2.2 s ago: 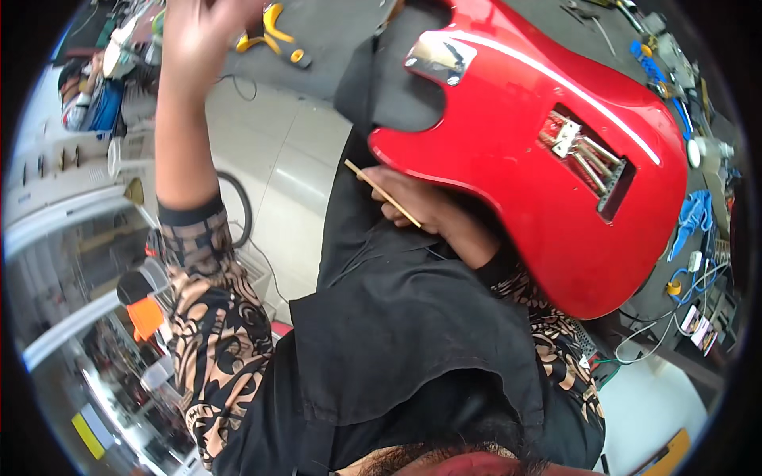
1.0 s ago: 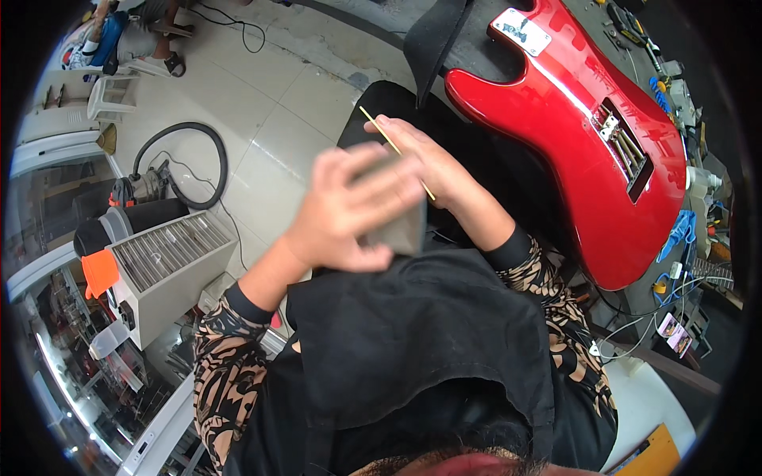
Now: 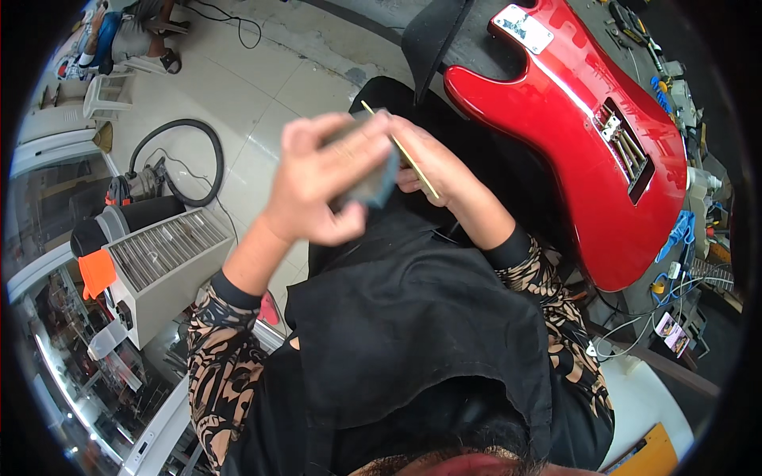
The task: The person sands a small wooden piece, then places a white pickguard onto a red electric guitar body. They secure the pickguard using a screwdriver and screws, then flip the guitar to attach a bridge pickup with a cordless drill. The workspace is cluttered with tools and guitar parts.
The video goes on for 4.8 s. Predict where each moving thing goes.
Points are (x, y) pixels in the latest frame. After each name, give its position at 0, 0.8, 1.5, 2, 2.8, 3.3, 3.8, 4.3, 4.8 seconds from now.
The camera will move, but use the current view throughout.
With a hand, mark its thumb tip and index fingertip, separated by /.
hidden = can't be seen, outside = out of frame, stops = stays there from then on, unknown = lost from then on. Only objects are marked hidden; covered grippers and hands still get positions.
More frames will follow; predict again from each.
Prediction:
white guitar backplate: (401, 150) (378, 121) (374, 126) (379, 130) (372, 127) (374, 116) (372, 127) (386, 153) (398, 159)
gray and blue sanding block: (367, 164) (291, 128) (351, 159) (335, 148) (355, 166) (302, 145) (317, 123) (343, 135) (355, 142)
left hand: (362, 218)/(406, 170) (292, 155)/(306, 96) (340, 195)/(376, 140) (332, 178)/(355, 125) (349, 195)/(371, 142) (260, 134)/(314, 98) (334, 151)/(318, 99) (352, 169)/(360, 116) (354, 180)/(369, 128)
right hand: (383, 110)/(374, 137) (374, 138)/(362, 102) (376, 145)/(359, 99) (372, 143)/(354, 104) (376, 143)/(357, 102) (360, 133)/(364, 99) (361, 89)/(352, 106) (360, 101)/(351, 127) (359, 110)/(348, 133)

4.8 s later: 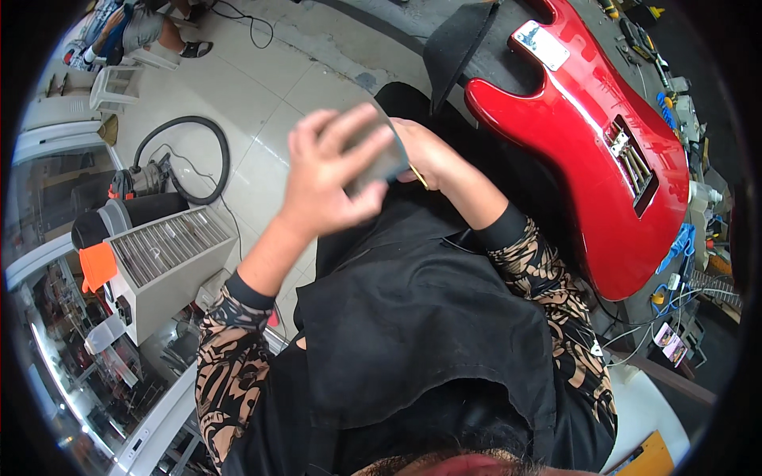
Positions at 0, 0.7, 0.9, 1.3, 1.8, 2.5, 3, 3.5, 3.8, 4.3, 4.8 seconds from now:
white guitar backplate: (412, 167) (414, 168) (401, 149) (405, 160) (397, 155) (399, 167) (381, 124) (392, 134) (386, 160) (377, 152) (392, 163)
gray and blue sanding block: (374, 149) (376, 149) (389, 175) (363, 139) (357, 134) (379, 169) (358, 177) (241, 142) (266, 134) (312, 156) (335, 160)
left hand: (370, 186)/(389, 135) (367, 191)/(393, 142) (381, 209)/(409, 163) (360, 169)/(381, 125) (351, 159)/(365, 122) (369, 202)/(390, 160) (330, 207)/(346, 155) (194, 167)/(226, 120) (205, 158)/(254, 110) (297, 170)/(304, 158) (337, 158)/(324, 150)
right hand: (376, 116)/(363, 138) (378, 113)/(369, 141) (383, 103)/(369, 132) (381, 105)/(376, 135) (378, 106)/(372, 136) (376, 100)/(362, 123) (391, 90)/(381, 105) (410, 149)/(408, 120) (410, 177)/(417, 163) (391, 173)/(359, 135) (400, 184)/(362, 130)

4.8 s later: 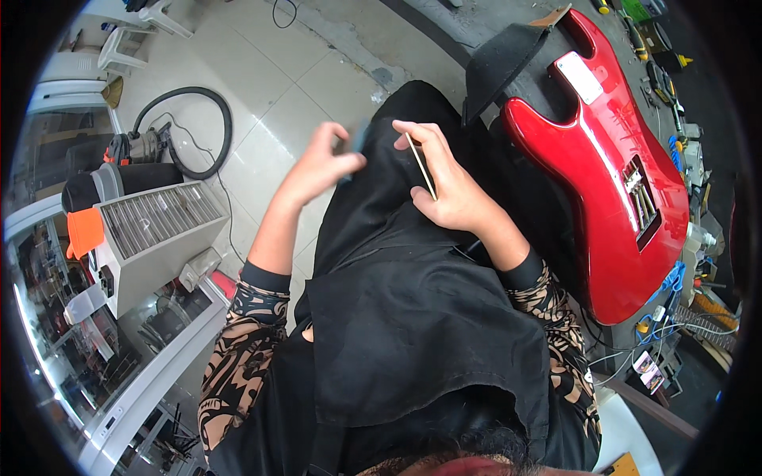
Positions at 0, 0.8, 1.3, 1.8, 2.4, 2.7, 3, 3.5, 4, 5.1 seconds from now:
white guitar backplate: (420, 165) (407, 143) (404, 155) (404, 143) (420, 171) (417, 167) (417, 163) (422, 164) (419, 162) (425, 162)
gray and blue sanding block: (354, 152) (385, 167) (360, 141) (344, 124) (380, 161) (377, 150) (375, 146) (383, 149) (379, 151) (387, 145)
left hand: (357, 151)/(343, 139) (375, 204)/(411, 163) (360, 177)/(393, 133) (343, 154)/(371, 104) (376, 192)/(418, 153) (375, 180)/(410, 133) (371, 175)/(404, 128) (380, 179)/(415, 134) (384, 177)/(416, 131) (375, 175)/(416, 136)
right hand: (423, 187)/(398, 127) (407, 163)/(381, 112) (395, 162)/(384, 114) (400, 164)/(387, 112) (399, 167)/(389, 111) (412, 163)/(389, 124) (410, 156)/(394, 114) (403, 155)/(397, 110) (406, 157)/(398, 113) (407, 162)/(401, 111)

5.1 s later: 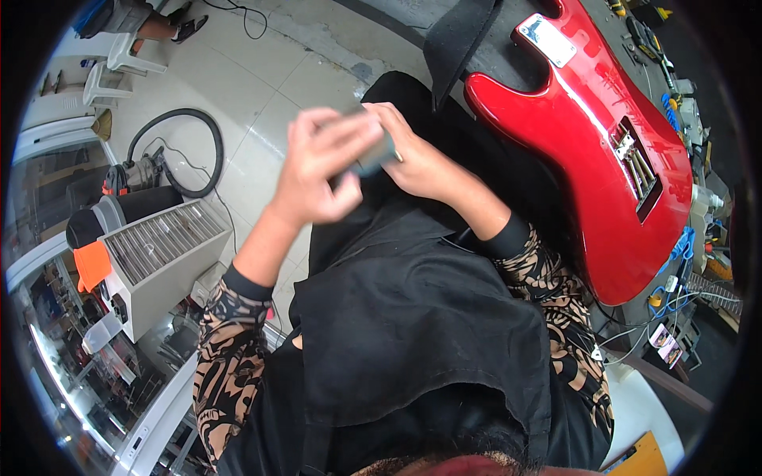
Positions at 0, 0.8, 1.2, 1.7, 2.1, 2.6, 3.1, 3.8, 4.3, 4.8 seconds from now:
white guitar backplate: (396, 155) (368, 107) (365, 107) (392, 131) (375, 120) (350, 104) (298, 95) (284, 103) (611, 93) (643, 181)
gray and blue sanding block: (362, 143) (339, 109) (344, 117) outside outside outside outside outside hidden hidden
left hand: (346, 176)/(378, 131) (340, 139)/(314, 90) (340, 137)/(327, 96) unknown
right hand: (379, 157)/(362, 107) (353, 106)/(358, 94) (353, 110)/(356, 99) (430, 84)/(401, 88) (497, 73)/(438, 2) (356, 78)/(343, 21) (339, 198)/(332, 162) outside unknown

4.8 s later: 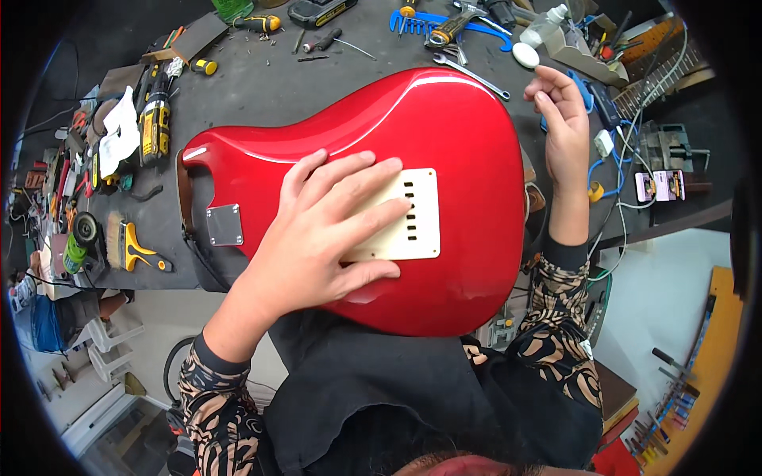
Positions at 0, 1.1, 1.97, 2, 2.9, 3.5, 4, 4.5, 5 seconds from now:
white guitar backplate: (387, 215) (371, 211) (366, 211) (366, 211) (361, 204) stops
left hand: (391, 274)/(403, 205) (345, 269)/(308, 152) (328, 260)/(303, 170) (329, 260)/(304, 170) (312, 276)/(268, 168) (276, 334)/(270, 329) (227, 310)/(219, 303) (108, 429)/(107, 425) (56, 345)/(58, 354)
right hand: (540, 91)/(536, 69) (448, 262)/(420, 158) (444, 245)/(423, 155) (444, 245)/(423, 155) (440, 254)/(440, 136) (426, 308)/(400, 299) (263, 312)/(257, 315) (83, 423)/(84, 417) (53, 335)/(54, 330)

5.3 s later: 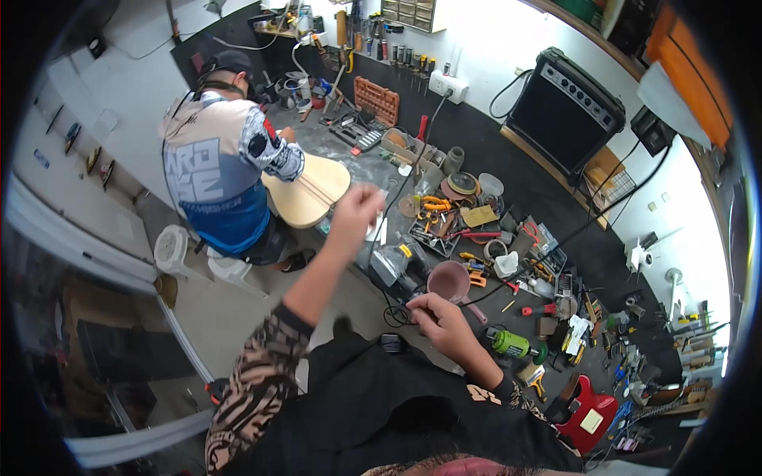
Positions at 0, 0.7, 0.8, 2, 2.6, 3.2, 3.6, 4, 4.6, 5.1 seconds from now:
small clear parts drawer: (406, 19) (401, 18) (402, 18) (389, 22) stops
bunch of small screws: hidden hidden hidden hidden (399, 66) (398, 75) (399, 80) (398, 84) hidden hidden
left hand: (380, 195)/(380, 201) (409, 16)/(410, 20) (408, 16)/(409, 21) (389, 40)/(398, 44) (387, 56)/(411, 48) (389, 61)/(413, 52) (390, 66)/(416, 55) (389, 66)/(416, 55) (378, 61)/(382, 63) (399, 35)/(402, 40)
right hand: (417, 314)/(412, 307) (411, 214)/(410, 212) (413, 195)/(414, 192) (410, 24)/(408, 24) (394, 53)/(396, 52) (401, 61)/(401, 62) (404, 65)/(405, 66) (405, 64)/(406, 65) (414, 29)/(422, 26) (419, 29)/(423, 25)

